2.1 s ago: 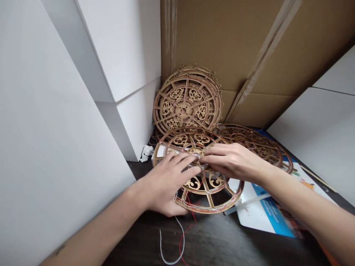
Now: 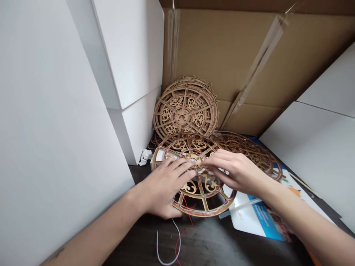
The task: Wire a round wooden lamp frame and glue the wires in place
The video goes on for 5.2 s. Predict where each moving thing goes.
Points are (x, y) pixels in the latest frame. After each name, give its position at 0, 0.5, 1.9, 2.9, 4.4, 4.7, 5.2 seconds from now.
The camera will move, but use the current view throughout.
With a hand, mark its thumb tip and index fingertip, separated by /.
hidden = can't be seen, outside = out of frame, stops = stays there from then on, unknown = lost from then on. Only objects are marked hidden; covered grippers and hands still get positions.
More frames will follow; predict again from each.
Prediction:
round wooden lamp frame with wires: (195, 170) (194, 171) (192, 172) (192, 172) (189, 175) (189, 173) (191, 171)
left hand: (187, 210)/(198, 174) (187, 212)/(197, 170) (191, 218)/(194, 166) (190, 220)/(195, 171) (193, 233)/(199, 176) (193, 232)/(201, 174) (193, 226)/(197, 177)
right hand: (210, 168)/(201, 167) (203, 171)/(206, 174) (201, 173)/(202, 173) (202, 173)/(205, 177) (175, 165)/(181, 160) (175, 167)/(175, 165) (187, 148)/(187, 145)

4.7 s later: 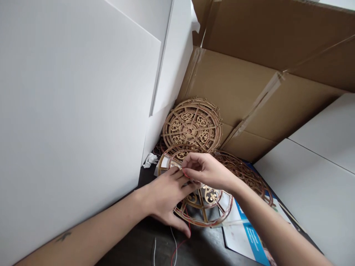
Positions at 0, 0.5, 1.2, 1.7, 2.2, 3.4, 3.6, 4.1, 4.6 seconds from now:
right hand: (184, 174)/(184, 172) (195, 159)/(194, 157) (209, 173)/(196, 168) (200, 180)/(199, 180) (201, 181)/(202, 181) (200, 176)/(199, 174) (201, 174)/(200, 172) (199, 171)/(199, 169) (203, 168)/(204, 166)

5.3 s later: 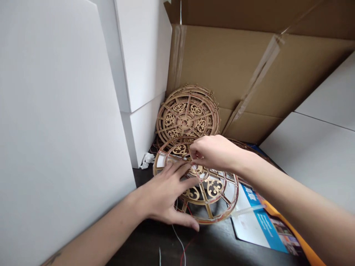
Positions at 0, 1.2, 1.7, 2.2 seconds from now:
orange hot glue gun: (286, 224) hidden (294, 216) (287, 234)
left hand: (200, 237)/(203, 180) (198, 221)/(196, 176) (198, 220)/(197, 175) (204, 209)/(198, 174)

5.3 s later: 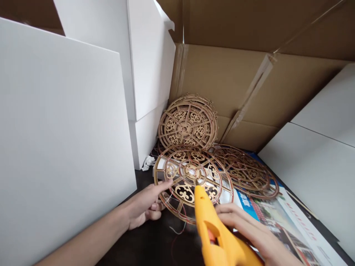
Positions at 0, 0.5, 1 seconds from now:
left hand: (177, 178)/(171, 192) (176, 182)/(181, 186) (176, 183)/(179, 188)

